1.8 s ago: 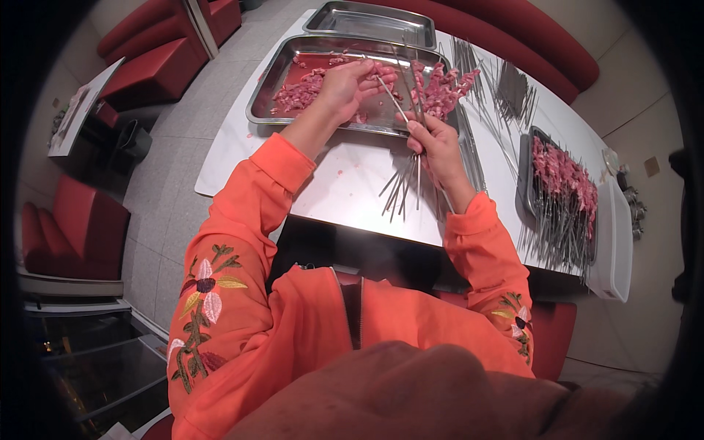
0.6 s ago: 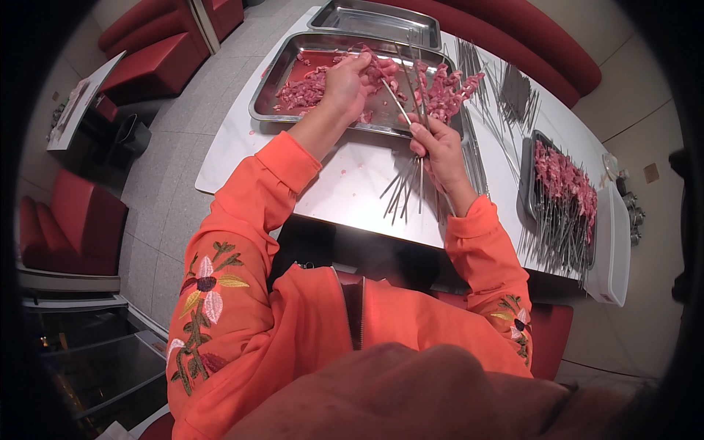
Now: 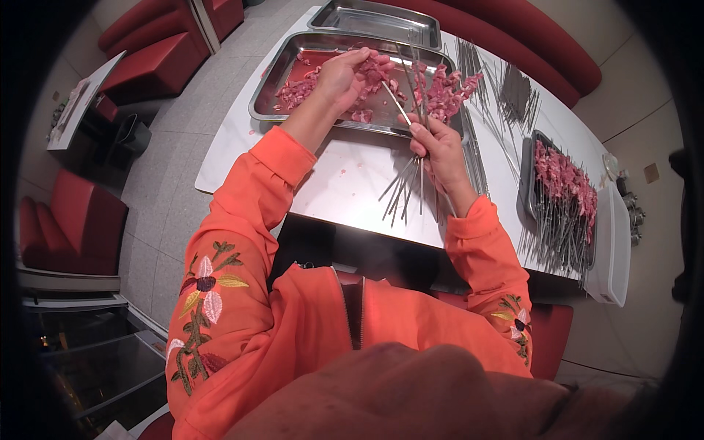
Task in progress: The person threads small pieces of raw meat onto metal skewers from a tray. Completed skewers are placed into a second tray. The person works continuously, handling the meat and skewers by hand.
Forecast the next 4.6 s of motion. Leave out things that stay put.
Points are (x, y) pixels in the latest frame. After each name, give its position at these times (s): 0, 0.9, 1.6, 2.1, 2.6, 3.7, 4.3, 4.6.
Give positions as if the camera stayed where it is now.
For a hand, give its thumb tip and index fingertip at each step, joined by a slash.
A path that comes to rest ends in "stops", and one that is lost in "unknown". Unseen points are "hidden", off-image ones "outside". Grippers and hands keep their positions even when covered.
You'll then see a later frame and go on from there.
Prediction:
bunch of meat skewers: (429, 119) (428, 123) (445, 117) (428, 115) stops
piece of raw meat: (377, 68) (390, 85) (417, 93) (392, 103) (391, 105) (408, 98) (405, 103) (402, 102)
piece of raw meat: hidden hidden hidden (346, 45) (351, 48) (393, 72) (395, 79) (392, 78)
left hand: (364, 49)/(377, 54) (379, 66)/(391, 72) (397, 69)/(389, 65) (342, 37)/(354, 39) (347, 39)/(357, 42) (404, 78)/(409, 86) (384, 61)/(393, 68) (384, 61)/(391, 65)
right hand: (414, 124)/(403, 117) (411, 124)/(403, 119) (429, 115)/(420, 110) (411, 127)/(402, 121) (409, 128)/(401, 123) (422, 120)/(413, 115) stops

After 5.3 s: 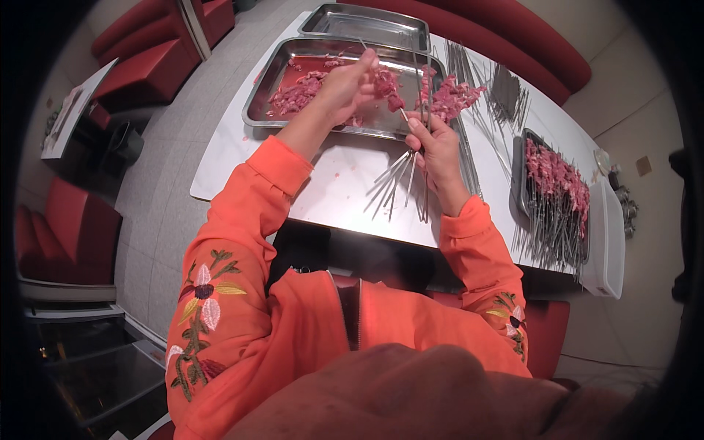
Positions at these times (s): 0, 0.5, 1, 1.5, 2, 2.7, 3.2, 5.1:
bunch of meat skewers: (427, 117) (426, 116) (438, 115) (559, 190) hidden hidden hidden hidden
metal skewer: hidden hidden hidden hidden (414, 125) (407, 119) (392, 120) (388, 121)
left hand: (377, 65)/(384, 73) (376, 64)/(385, 73) (375, 74)/(375, 82) (350, 99)/(349, 92) (383, 68)/(388, 74) (360, 92)/(349, 82) (340, 60)/(351, 62) (344, 56)/(358, 61)
right hand: (411, 121)/(405, 115) (411, 120)/(404, 111) (431, 137)/(422, 128) (556, 193)/(558, 183) (414, 120)/(398, 130) (408, 106)/(391, 103) (392, 120)/(382, 117) (392, 121)/(381, 118)

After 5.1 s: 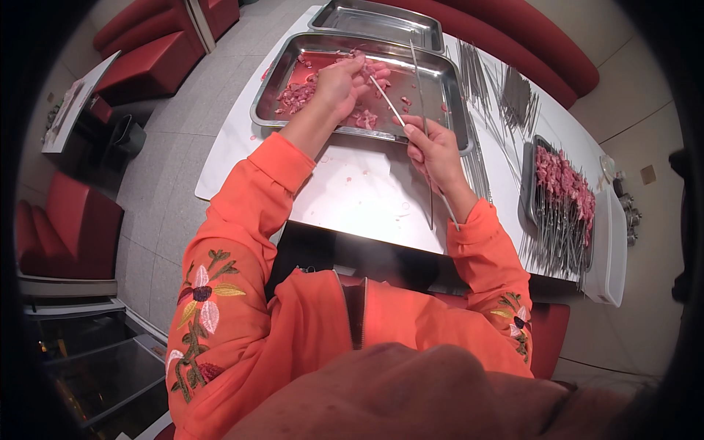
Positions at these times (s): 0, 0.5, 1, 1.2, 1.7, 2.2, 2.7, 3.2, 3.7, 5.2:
metal skewer: (403, 124) (404, 124) (404, 125) (408, 121) (409, 121) (423, 118) (422, 114) (403, 122) (404, 124) (441, 123)
metal skewer: (425, 123) (425, 123) (425, 124) (428, 125) (430, 126) (442, 130) (443, 126) (429, 126) (428, 127) (424, 122)
piece of raw meat: (361, 63) (368, 67) (372, 74) (389, 86) (393, 89) (410, 83) (407, 79) (382, 90) (384, 92) hidden
left hand: (358, 55)/(371, 60) (363, 54)/(377, 59) (363, 59)/(375, 62) (383, 71)/(392, 76) (387, 75)/(396, 81) (368, 73)/(371, 66) (361, 47)/(367, 57) (340, 37)/(348, 44) (346, 45)/(356, 48) (382, 72)/(371, 64)
right hand: (407, 125)/(395, 121) (407, 124)/(396, 119) (407, 124)/(394, 119) (411, 121)/(399, 115) (412, 122)/(402, 121) (426, 114)/(417, 117) (426, 113)/(417, 117) (412, 127)/(400, 125) (410, 129)/(399, 128) (423, 120)/(408, 112)

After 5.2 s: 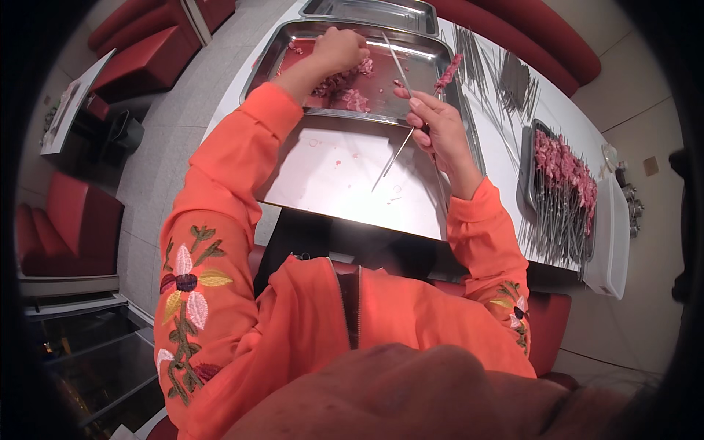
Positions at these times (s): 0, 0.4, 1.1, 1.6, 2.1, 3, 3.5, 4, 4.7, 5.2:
metal skewer: (431, 103) (433, 99) (424, 99) (425, 100) (421, 100) (428, 100) (431, 100) (430, 98) (415, 102) (419, 101)
metal skewer: (414, 103) (409, 101) (398, 108) (403, 107) (399, 109) (400, 106) (403, 105) (402, 102) (386, 112) (391, 109)
piece of raw meat: hidden hidden (359, 48) (378, 61) (372, 61) (383, 77) (387, 76) (385, 75) (367, 87) (372, 81)
piece of raw meat: hidden hidden hidden hidden hidden hidden hidden (341, 53) (334, 40) (338, 37)
left hand: (372, 56)/(361, 49) (363, 44)/(357, 48) (355, 42)/(365, 44) (374, 56)/(383, 61) (358, 44)/(371, 48) (378, 59)/(385, 72) (360, 92)/(356, 88) (340, 49)/(346, 48) (324, 35)/(330, 31) (329, 27)/(347, 32)
right hand: (412, 101)/(397, 94) (409, 101)/(397, 90) (398, 107)/(389, 97) (402, 104)/(393, 94) (398, 108)/(388, 99) (401, 106)/(393, 97) (405, 107)/(398, 97) (405, 108)/(396, 98) (392, 118)/(382, 108) (396, 115)/(385, 104)

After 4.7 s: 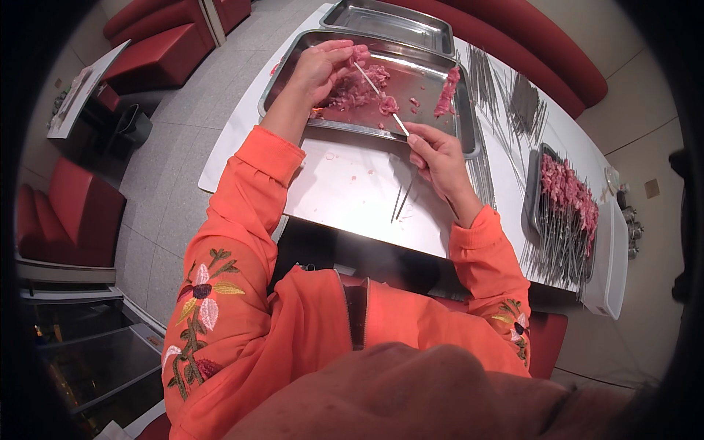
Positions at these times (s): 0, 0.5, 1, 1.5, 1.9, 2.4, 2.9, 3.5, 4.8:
piece of raw meat: (357, 54) (362, 52) (363, 52) (353, 50) (357, 52) (361, 53) (381, 74) (388, 82) (385, 78)
left hand: (348, 48)/(354, 44) (355, 41)/(371, 48) (353, 44)/(364, 47) (346, 38)/(358, 42) (351, 42)/(365, 45) (350, 42)/(365, 47) (376, 57)/(391, 63) (385, 62)/(400, 73) (336, 47)/(337, 53)

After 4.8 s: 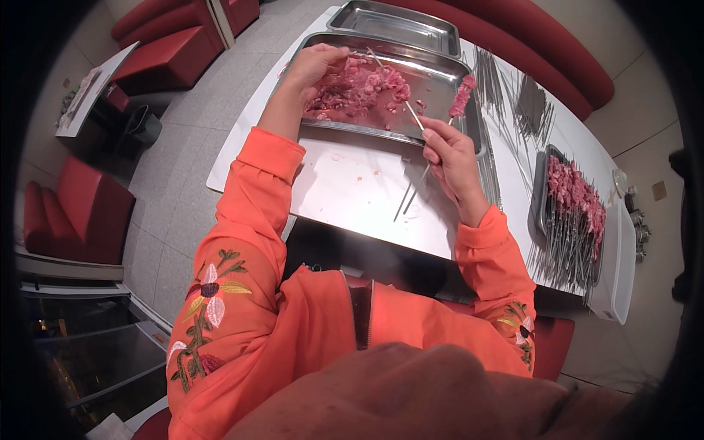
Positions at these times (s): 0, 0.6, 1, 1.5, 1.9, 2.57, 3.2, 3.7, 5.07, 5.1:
metal skewer: (420, 126) (406, 133) (406, 133) (408, 132) (414, 127) (410, 127) (420, 124) (423, 125) (421, 128) (427, 131)
piece of raw meat: (391, 80) (378, 93) (377, 92) (381, 92) (387, 83) (383, 87) (400, 80) hidden hidden hidden
piece of raw meat: hidden (346, 53) (347, 53) (358, 56) (362, 51) (364, 57) (386, 61) (391, 63) hidden hidden
left hand: (342, 49)/(343, 56) (337, 49)/(341, 46) (338, 49)/(338, 44) (349, 52)/(351, 46) (346, 41)/(365, 48) (355, 49)/(367, 50) (387, 60)/(400, 66) (408, 79)/(417, 85) (391, 71)/(403, 78) (393, 72)/(405, 80)
right hand: (425, 132)/(415, 121) (415, 140)/(405, 129) (413, 141)/(403, 130) (414, 140)/(403, 129) (420, 136)/(410, 124) (417, 139)/(407, 125) (425, 132)/(414, 118) (426, 128)/(417, 116) (431, 141)/(428, 109) (433, 144)/(431, 109)

